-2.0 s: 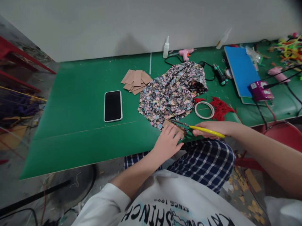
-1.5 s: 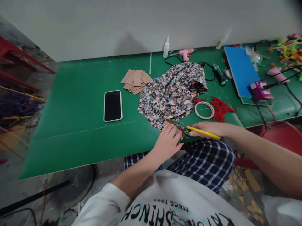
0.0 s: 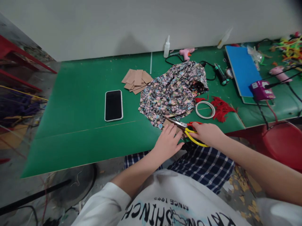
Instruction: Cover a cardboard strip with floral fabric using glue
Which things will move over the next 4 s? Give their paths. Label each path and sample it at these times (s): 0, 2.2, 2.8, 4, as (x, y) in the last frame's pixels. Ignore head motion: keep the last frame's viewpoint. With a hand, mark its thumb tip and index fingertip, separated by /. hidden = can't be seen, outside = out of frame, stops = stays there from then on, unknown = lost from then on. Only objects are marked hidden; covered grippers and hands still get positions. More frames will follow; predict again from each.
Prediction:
scissors with red and yellow handles: (188, 129) outside (213, 151) (208, 140)
brown cardboard strip: (174, 127) (176, 128) (177, 133) (181, 139)
left hand: (184, 144)/(182, 132) (185, 143)/(184, 128) (183, 147)/(182, 136) (168, 128)/(178, 128)
right hand: (189, 132)/(194, 128) (255, 172)/(258, 173) (197, 149)/(199, 151) (192, 145)/(190, 139)

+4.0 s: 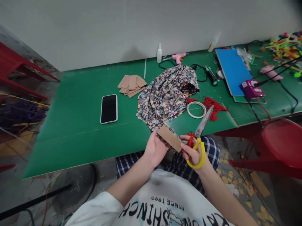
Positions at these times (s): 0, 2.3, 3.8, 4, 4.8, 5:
scissors with red and yellow handles: (197, 138) hidden (178, 115) (178, 116) (174, 118) (172, 119)
brown cardboard strip: (170, 138) (191, 124) stops
large floral fabric: (167, 94) (163, 93) (163, 93) (163, 93) stops
small floral fabric strip: hidden (151, 133) (151, 135) (150, 135) (146, 138) (146, 139)
left hand: (158, 128)/(169, 128) (157, 128)/(154, 126) (156, 129)/(153, 127) (156, 129)/(153, 128) (152, 135)/(147, 128) (151, 136)/(147, 129)

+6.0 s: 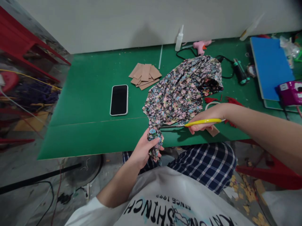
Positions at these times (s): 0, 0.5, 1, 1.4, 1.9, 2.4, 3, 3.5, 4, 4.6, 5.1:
scissors with red and yellow handles: (189, 124) (185, 126) (184, 126) (184, 126) (183, 128) (179, 128) (178, 128) (180, 125) (223, 115) (209, 88) (188, 89)
large floral fabric: (180, 90) (180, 91) (180, 91) (180, 91) (179, 92) (179, 93) (179, 93) (179, 93) (185, 90) (197, 73) (194, 72)
small floral fabric strip: (156, 142) (156, 144) (156, 145) (156, 145) (154, 147) (154, 147) (152, 149) (145, 149) (164, 129) (161, 114) (158, 100)
left hand: (161, 137)/(155, 128) (158, 137)/(153, 128) (159, 138)/(156, 129) (159, 139)/(156, 129) (158, 141)/(150, 128) (157, 142)/(146, 127) (155, 144)/(145, 128) (148, 139)/(139, 125) (164, 126)/(173, 119) (179, 75)/(183, 74) (158, 92)/(154, 81)
right hand: (189, 131)/(196, 135) (186, 131)/(192, 137) (183, 132)/(192, 137) (183, 132)/(193, 136) (184, 134)/(190, 138) (178, 134)/(188, 139) (177, 135)/(188, 138) (179, 132)/(190, 136) (226, 122)/(208, 123) (197, 87)/(194, 91) (189, 90)/(191, 84)

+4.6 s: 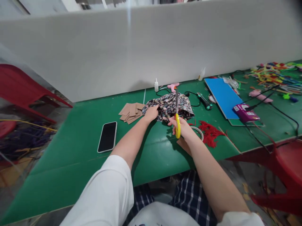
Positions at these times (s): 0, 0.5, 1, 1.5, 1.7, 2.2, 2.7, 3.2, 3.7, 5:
scissors with red and yellow handles: (177, 118) (166, 119) stops
brown cardboard strip: (184, 145) (184, 145) (184, 145) (184, 145) (184, 145) (184, 146) (185, 147) (182, 146) (152, 141) (155, 142)
small floral fabric strip: (143, 145) (140, 132) (144, 134) (152, 138) (153, 139) (157, 139) (157, 143) (157, 144) (154, 148) (154, 148)
left hand: (158, 109)/(161, 108) (138, 127)/(136, 118) (142, 132)/(138, 120) (145, 137)/(138, 120) (146, 138)/(140, 121) (149, 137)/(144, 121) (151, 141)/(149, 124) (150, 139)/(149, 126) (146, 139)/(148, 127) (146, 137)/(150, 130)
right hand: (169, 119)/(169, 121) (167, 119)/(168, 115) (144, 143)/(145, 134) (163, 137)/(160, 139) (166, 138)/(161, 141) (165, 136)/(165, 134) (184, 147)/(186, 144) (186, 148)/(185, 145) (157, 138)/(157, 136) (160, 139)/(159, 139)

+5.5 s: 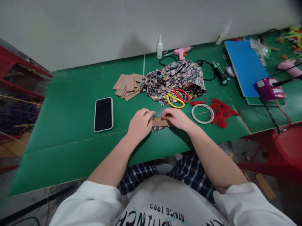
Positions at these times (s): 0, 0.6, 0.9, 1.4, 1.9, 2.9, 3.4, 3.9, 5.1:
left hand: (153, 118)/(156, 113) (160, 125)/(161, 123) (160, 125)/(162, 120) (158, 129)/(160, 118) (159, 128)/(160, 119) (159, 126)/(158, 120) (156, 121)/(154, 118) (154, 120)/(155, 118) (160, 123)/(160, 121)
right hand: (166, 118)/(163, 119) (170, 123)/(167, 120) (172, 126)/(166, 120) (172, 124)/(167, 121) (175, 118)/(171, 115) (176, 118)/(174, 118) (173, 115)/(171, 114) (169, 116)/(168, 114) (171, 114)/(167, 114)

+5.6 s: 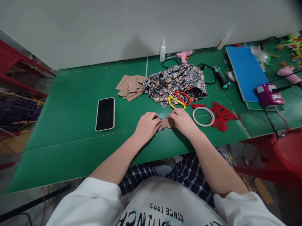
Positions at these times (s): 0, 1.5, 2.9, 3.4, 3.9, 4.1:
small floral fabric strip: (163, 129) (163, 129) (161, 129) (166, 128) (156, 121) (161, 129)
left hand: (162, 124)/(160, 123) (162, 123)/(161, 122) (162, 124)/(156, 121) (162, 125)/(161, 125) (167, 134)/(165, 124) (159, 126)/(158, 124)
right hand: (173, 118)/(169, 118) (173, 121)/(171, 122) (167, 121)/(167, 122) (172, 117)/(168, 114) (170, 123)/(166, 125) (169, 125)/(167, 126)

